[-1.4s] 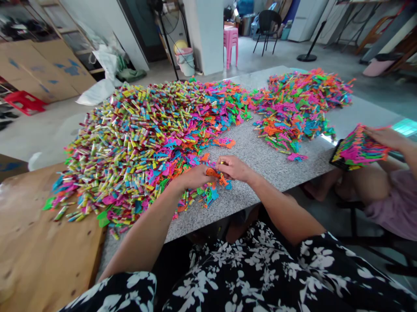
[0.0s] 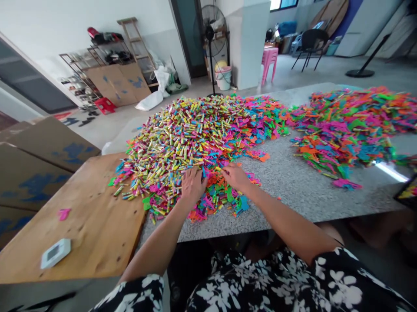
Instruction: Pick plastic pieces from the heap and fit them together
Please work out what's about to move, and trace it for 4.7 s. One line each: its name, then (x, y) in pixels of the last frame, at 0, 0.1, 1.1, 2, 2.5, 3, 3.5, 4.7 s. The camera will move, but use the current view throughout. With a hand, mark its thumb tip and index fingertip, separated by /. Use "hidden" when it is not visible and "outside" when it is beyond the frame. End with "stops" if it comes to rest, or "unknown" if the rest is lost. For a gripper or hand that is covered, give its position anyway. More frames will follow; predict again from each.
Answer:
green plastic toy gun: hidden hidden (229, 151) (231, 155) (236, 193) (237, 197) (242, 197) (256, 208)
orange plastic toy gun: hidden hidden (216, 155) (231, 164) (234, 184) (219, 191) (222, 195) (235, 207)
pink plastic toy gun: hidden hidden (203, 153) (216, 165) (228, 173) (231, 177) (234, 180) (238, 191)
yellow candy tube: (223, 171) (226, 171) (242, 173) (237, 172) (244, 168) (245, 175) (248, 182) (254, 197)
left hand: (207, 177)/(205, 171) (211, 177)/(206, 170) (213, 160)/(211, 164) (232, 167)/(229, 167) (233, 182)/(228, 183) (232, 188)/(230, 188) (235, 195)/(232, 191) (238, 206)/(234, 201)
right hand: (221, 171)/(222, 175) (225, 172)/(225, 175) (240, 175)/(241, 176) (238, 175)/(237, 174) (245, 168)/(241, 170) (246, 177)/(241, 176) (251, 185)/(245, 185) (253, 201)/(250, 202)

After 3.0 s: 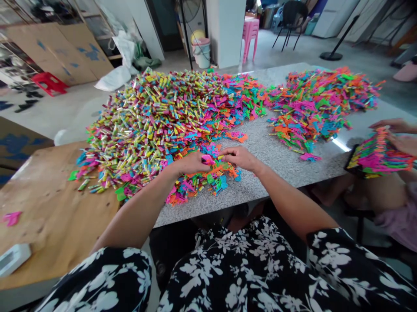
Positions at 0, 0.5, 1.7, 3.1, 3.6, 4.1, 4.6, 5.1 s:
green plastic toy gun: (211, 178) (216, 177) (230, 186) (228, 158) (223, 156) (221, 158) (245, 148) (269, 138)
orange plastic toy gun: (195, 174) (198, 178) (212, 188) (213, 174) (213, 167) (214, 169) (211, 171) (215, 160)
pink plastic toy gun: (207, 159) (210, 162) (215, 173) (209, 156) (205, 151) (203, 151) (209, 149) (198, 151)
yellow candy tube: (221, 157) (223, 163) (230, 176) (231, 158) (226, 156) hidden hidden hidden
yellow candy tube: hidden hidden hidden hidden (243, 155) (243, 155) (243, 155) (234, 157)
left hand: (208, 171)/(207, 170) (211, 177)/(208, 173) (214, 187)/(211, 183) (221, 162)/(220, 160) (214, 152)/(217, 154) (220, 157)/(217, 156) (212, 153)/(214, 158) (210, 156)/(211, 150)
right hand: (222, 158)/(217, 158) (226, 165)/(221, 166) (229, 181)/(226, 181) (231, 161)/(230, 163) (226, 159)/(223, 158) (223, 162)/(219, 157) (257, 140)/(254, 139) (235, 160)/(233, 159)

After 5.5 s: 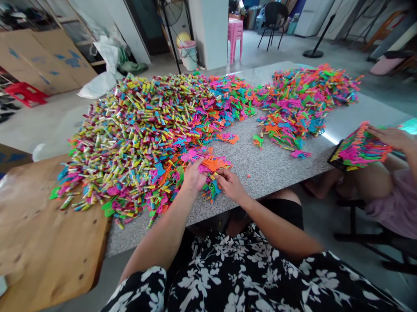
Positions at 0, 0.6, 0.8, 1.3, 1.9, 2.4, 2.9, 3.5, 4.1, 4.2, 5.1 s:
pink plastic toy gun: (191, 156) (191, 155) (191, 155) (191, 158) (193, 157) (199, 158) (201, 156) (196, 157) (183, 161) (184, 160) (191, 160)
yellow candy tube: (215, 175) (221, 174) (222, 175) (222, 175) (223, 173) (226, 174) (229, 172) hidden hidden hidden hidden
yellow candy tube: hidden hidden hidden hidden hidden hidden hidden hidden hidden (198, 141) (206, 158)
left hand: (206, 157)/(205, 151) (208, 157)/(206, 150) (207, 157)/(206, 151) (207, 156)/(205, 152) (210, 160)/(207, 155) (214, 161)/(210, 160) (214, 160)/(212, 159) (200, 163)/(197, 161) (187, 164)/(186, 168) (186, 164)/(184, 167) (196, 164)/(194, 166)
right hand: (214, 175)/(216, 178) (222, 174)/(221, 175) (223, 174)/(224, 176) (219, 176)/(219, 174) (222, 174)/(219, 170) (223, 176)/(220, 174) (226, 173)/(223, 169) (226, 150)/(224, 150) (194, 141)/(193, 139) (197, 144)/(197, 144) (205, 158)/(206, 158)

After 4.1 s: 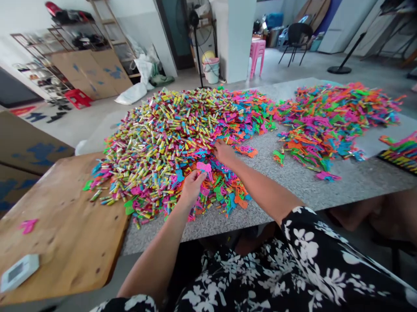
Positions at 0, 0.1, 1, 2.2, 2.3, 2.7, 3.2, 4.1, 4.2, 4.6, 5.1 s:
pink plastic toy gun: (205, 169) (205, 169) (213, 170) (220, 172) (220, 173) (225, 177) hidden hidden hidden hidden hidden
yellow candy tube: hidden (218, 151) (227, 169) (235, 175) (235, 175) (236, 174) hidden hidden hidden hidden hidden
pink plastic toy gun: hidden hidden hidden hidden hidden hidden (208, 184) (208, 170) (210, 169) (213, 169) (220, 168)
yellow candy tube: hidden hidden hidden hidden hidden hidden (222, 145) (215, 178) (215, 176) (217, 178) (222, 175)
left hand: (208, 172)/(206, 176) (207, 173)/(204, 175) (217, 174)/(215, 176) (225, 179)/(222, 180) (226, 179)/(223, 180) (232, 186)/(227, 183) (209, 180)/(204, 169) (206, 163)/(207, 164) (207, 162)/(211, 161) (209, 160)/(214, 159) (215, 165)/(219, 166)
right hand: (214, 150)/(213, 148) (217, 153)/(217, 153) (227, 169)/(227, 169) (236, 176)/(234, 174) (237, 177)/(234, 175) (237, 177)/(235, 175) (219, 147)/(218, 149) (214, 179)/(216, 177) (215, 178)/(216, 177) (217, 178)/(217, 178) (224, 175)/(224, 175)

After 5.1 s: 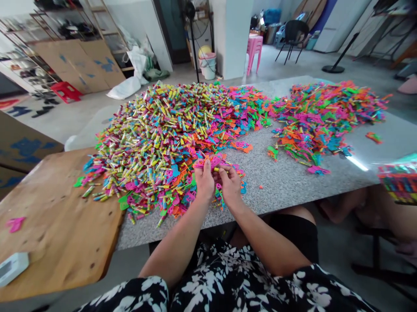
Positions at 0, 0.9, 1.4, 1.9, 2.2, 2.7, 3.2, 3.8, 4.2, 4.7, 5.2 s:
blue plastic toy gun: hidden (219, 156) (219, 159) (206, 162) (214, 158) (218, 160) (285, 129) hidden hidden hidden hidden
shiny candy tube: hidden (231, 155) (229, 160) (223, 159) (226, 158) (229, 162) (280, 140) hidden hidden hidden hidden
pink plastic toy gun: hidden hidden hidden hidden hidden hidden (217, 158) (206, 154) (202, 154) (217, 165) (220, 167)
left hand: (210, 159)/(213, 161) (221, 162)/(220, 155) (222, 164)/(218, 167) (214, 163)/(208, 166) (222, 161)/(221, 159) (226, 168)/(224, 170) (220, 160)/(216, 157) (208, 158)/(205, 153) (210, 157)/(206, 156) (226, 170)/(217, 174) (228, 171)/(221, 177)
right hand: (218, 169)/(219, 169) (232, 155)/(231, 155) (231, 158)/(229, 160) (226, 159)/(227, 159) (228, 156)/(231, 156) (228, 160)/(231, 163) (274, 142)/(268, 145) (218, 165)/(219, 162) (223, 156)/(224, 159) (231, 162)/(223, 159) (233, 166)/(225, 164)

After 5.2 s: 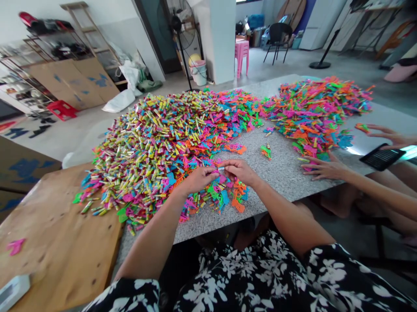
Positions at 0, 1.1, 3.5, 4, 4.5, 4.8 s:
pink plastic toy gun: hidden hidden hidden (231, 169) (235, 174) (289, 138)
yellow candy tube: hidden hidden (238, 170) (239, 170) (241, 175) (293, 136)
left hand: (221, 175)/(215, 181) (213, 180)/(214, 174) unknown
right hand: (226, 169)/(219, 168) (221, 179)/(222, 178) (240, 172)/(236, 169) (240, 172)/(235, 167) (244, 177)/(241, 174) (279, 142)/(280, 144)

